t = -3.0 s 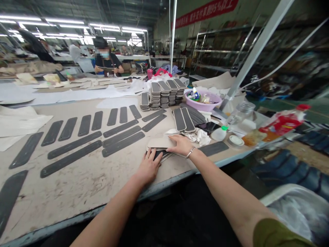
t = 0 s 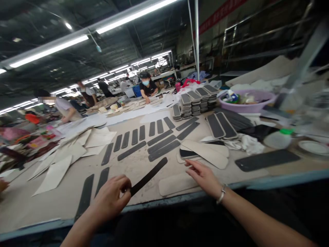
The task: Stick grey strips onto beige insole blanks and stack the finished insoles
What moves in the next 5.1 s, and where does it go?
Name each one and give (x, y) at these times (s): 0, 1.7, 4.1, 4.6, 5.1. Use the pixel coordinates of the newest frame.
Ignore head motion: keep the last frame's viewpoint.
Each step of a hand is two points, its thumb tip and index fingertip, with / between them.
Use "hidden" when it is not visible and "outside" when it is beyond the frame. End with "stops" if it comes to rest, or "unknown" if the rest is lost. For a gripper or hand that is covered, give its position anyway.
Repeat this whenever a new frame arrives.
long grey strip: (149, 176) (175, 179) hidden hidden (184, 182)
left hand: (128, 190)/(129, 193) (145, 185)/(148, 182) unknown
right hand: (189, 171)/(185, 161) (199, 169)/(202, 169) unknown

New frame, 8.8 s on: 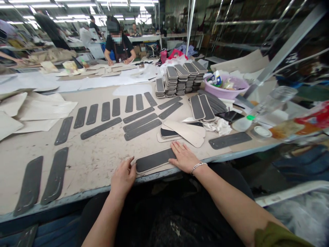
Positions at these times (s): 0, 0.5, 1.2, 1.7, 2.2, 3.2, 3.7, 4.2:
beige insole blank: (156, 161) (156, 160) (157, 159) (159, 161) (168, 162) (168, 171) (163, 117) hidden
long grey strip: (156, 160) (156, 159) (157, 158) (158, 160) (167, 161) (167, 171) (162, 115) hidden
left hand: (133, 164)/(133, 158) (156, 173)/(154, 157) (142, 166)/(142, 154) (151, 167)/(146, 166) (163, 170)/(159, 170) unknown
right hand: (168, 159)/(171, 145) (166, 160)/(168, 145) (174, 158)/(174, 136) (181, 136)/(180, 142) (188, 132)/(189, 139) (188, 131)/(187, 139) (195, 127)/(191, 126) (174, 148)/(176, 149)

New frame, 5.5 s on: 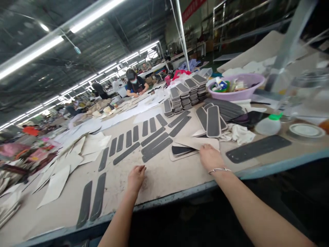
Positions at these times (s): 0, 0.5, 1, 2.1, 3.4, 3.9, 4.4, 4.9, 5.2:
beige insole blank: (195, 143) (171, 176) (169, 177) (172, 180) (172, 180) (172, 180) (172, 177) stops
long grey strip: (157, 150) (157, 149) (156, 151) (171, 177) (175, 175) stops
left hand: (145, 168)/(146, 167) (143, 164)/(144, 166) (141, 164)/(141, 164) (148, 177)/(145, 181) (152, 174)/(151, 179) (152, 176)/(151, 178) (151, 175)/(150, 178) (152, 175)/(150, 178) (152, 174)/(149, 175)
right hand: (203, 151)/(202, 150) (183, 180)/(182, 184) (180, 168)/(177, 161) (193, 165)/(194, 166) (195, 166)/(195, 166) stops

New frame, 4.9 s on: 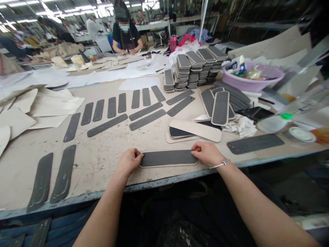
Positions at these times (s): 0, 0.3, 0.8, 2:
left hand: (142, 155)/(139, 158) (142, 154)/(138, 154) (142, 154)/(140, 153) (142, 154)/(139, 150)
right hand: (195, 152)/(193, 152) (195, 152)/(193, 152) (195, 152)/(192, 151) (160, 174)/(164, 150)

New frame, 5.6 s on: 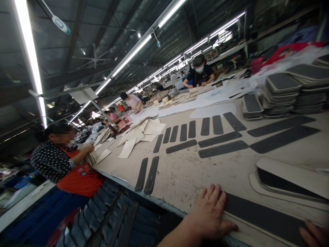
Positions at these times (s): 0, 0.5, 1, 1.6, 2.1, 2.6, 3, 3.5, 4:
beige insole blank: (265, 221) (265, 221) (272, 231) (254, 206) (241, 197) (241, 197) (246, 199) (238, 201) outside
long grey strip: (265, 219) (265, 219) (272, 228) (254, 204) (241, 196) (242, 197) (246, 198) (238, 200) outside

